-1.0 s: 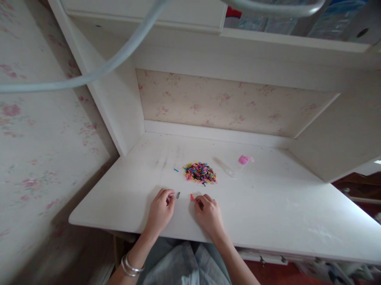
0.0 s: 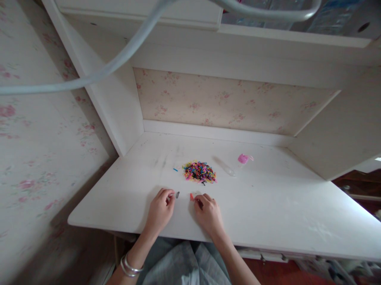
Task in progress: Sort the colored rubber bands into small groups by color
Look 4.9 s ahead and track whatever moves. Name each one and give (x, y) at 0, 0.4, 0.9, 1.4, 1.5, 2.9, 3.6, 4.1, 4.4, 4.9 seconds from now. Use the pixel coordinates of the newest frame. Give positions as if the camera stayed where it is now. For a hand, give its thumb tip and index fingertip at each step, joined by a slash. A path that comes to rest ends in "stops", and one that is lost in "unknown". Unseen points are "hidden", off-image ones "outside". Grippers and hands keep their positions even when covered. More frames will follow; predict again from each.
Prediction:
pink rubber band: hidden hidden hidden hidden hidden (186, 180) (186, 175) (180, 173) (177, 174) (207, 198)
left hand: (173, 195)/(176, 194) (174, 195)/(176, 195) (173, 194)/(175, 193) (172, 192)/(174, 191) (171, 192)/(174, 191) (187, 181)/(187, 179) (185, 174)/(185, 176) (180, 172)/(180, 172) (178, 175)/(179, 171) (205, 198)/(207, 197)
right hand: (199, 201)/(194, 202) (198, 201)/(194, 202) (198, 193)/(195, 192) (192, 175)/(192, 177) (192, 175)/(192, 177) (211, 200)/(211, 198) (211, 197)/(206, 200) (214, 196)/(209, 202) (215, 195)/(211, 203) (222, 194)/(216, 199)

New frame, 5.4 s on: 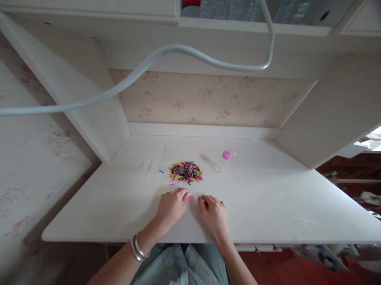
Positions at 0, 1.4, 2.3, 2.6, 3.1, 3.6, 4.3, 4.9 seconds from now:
pink rubber band: (171, 184) (171, 184) (182, 182) (193, 196) (192, 198) hidden hidden hidden
left hand: (188, 194)/(188, 196) (144, 199)/(144, 199) (145, 203)/(147, 202) (147, 204)/(148, 203) (148, 204)/(148, 204) (147, 205)/(148, 204) (145, 204)/(146, 198) (145, 204)/(145, 198)
right hand: (202, 198)/(199, 203) (200, 198)/(195, 198) (184, 181)/(183, 186) (199, 196)/(195, 200) (201, 197)/(196, 201) (198, 201)/(194, 204) (205, 197)/(204, 197) (206, 182)/(205, 180)

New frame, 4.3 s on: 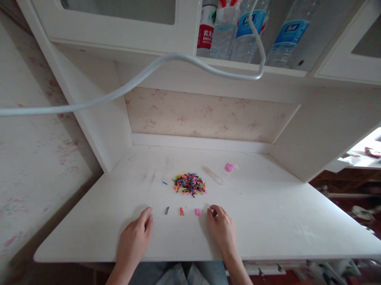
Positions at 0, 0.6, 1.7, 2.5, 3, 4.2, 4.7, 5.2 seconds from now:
light blue rubber band: hidden hidden (202, 192) (211, 199) (211, 210) stops
left hand: (150, 217)/(150, 211) (150, 218)/(149, 212) (151, 217)/(151, 214) (151, 217)/(150, 212) (152, 218)/(151, 214) (176, 195)/(176, 193) (177, 190)/(178, 192) (175, 187)/(176, 189)
right hand: (211, 211)/(208, 210) (210, 195)/(209, 192) (205, 195)/(202, 196) (214, 201)/(212, 205) (214, 214)/(212, 217) (217, 211)/(215, 216) stops

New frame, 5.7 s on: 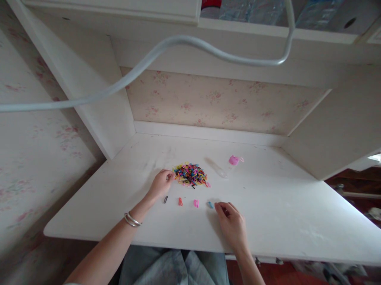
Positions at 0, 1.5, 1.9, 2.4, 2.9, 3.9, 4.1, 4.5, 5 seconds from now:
black rubber band: (173, 176) (166, 200) (166, 199) (165, 198) (165, 198) (163, 199) (163, 199) hidden hidden
black rubber band: (194, 187) (194, 187) (194, 187) (194, 187) (194, 187) (194, 187) (192, 188) (164, 197) (163, 198)
left hand: (174, 177)/(176, 177) (163, 203)/(165, 202) (166, 205)/(164, 202) (163, 202)/(162, 204) (164, 204)/(163, 203) (159, 204)/(162, 205) (156, 202)/(159, 202) (149, 199)/(151, 199) (150, 199)/(152, 200)
right hand: (218, 206)/(216, 210) (216, 206)/(214, 210) (216, 206)/(214, 210) (216, 206)/(214, 210) (206, 198)/(203, 200) (201, 188)/(198, 190) (193, 191)/(191, 192) (166, 200)/(165, 203) (171, 204)/(169, 209)

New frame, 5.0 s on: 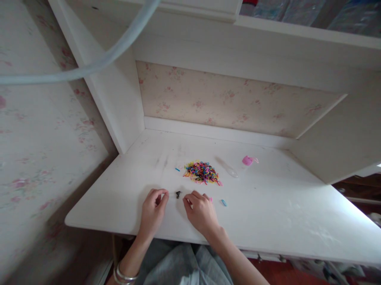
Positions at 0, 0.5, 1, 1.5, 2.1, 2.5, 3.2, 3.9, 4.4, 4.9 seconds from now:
left hand: (167, 193)/(168, 194) (179, 195)/(176, 195) (177, 196)/(177, 198) (175, 195)/(177, 195) (172, 196)/(174, 196) (172, 199)/(177, 195) (172, 197)/(177, 196) (171, 198)/(178, 196) (172, 183)/(174, 182) (177, 169)/(178, 171)
right hand: (187, 198)/(185, 203) (193, 204)/(190, 202) (185, 191)/(184, 195) (189, 191)/(189, 196) (184, 200)/(185, 204) (184, 198)/(183, 201) (186, 196)/(185, 203) (183, 199)/(181, 203) (223, 210)/(218, 211) (242, 213)/(236, 212)

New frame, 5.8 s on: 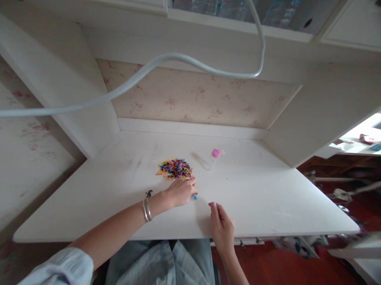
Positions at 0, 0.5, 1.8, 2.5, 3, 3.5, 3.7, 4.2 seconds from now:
bunch of black rubber bands: (149, 193) (149, 193) (149, 193) (150, 192) (144, 192) stops
left hand: (193, 193)/(195, 196) (150, 187)/(152, 187) (136, 199)/(136, 198) (147, 193)/(144, 197) (141, 193)/(139, 197) stops
right hand: (212, 206)/(208, 209) (195, 201)/(196, 197) (194, 184)/(195, 185) (205, 190)/(204, 193) stops

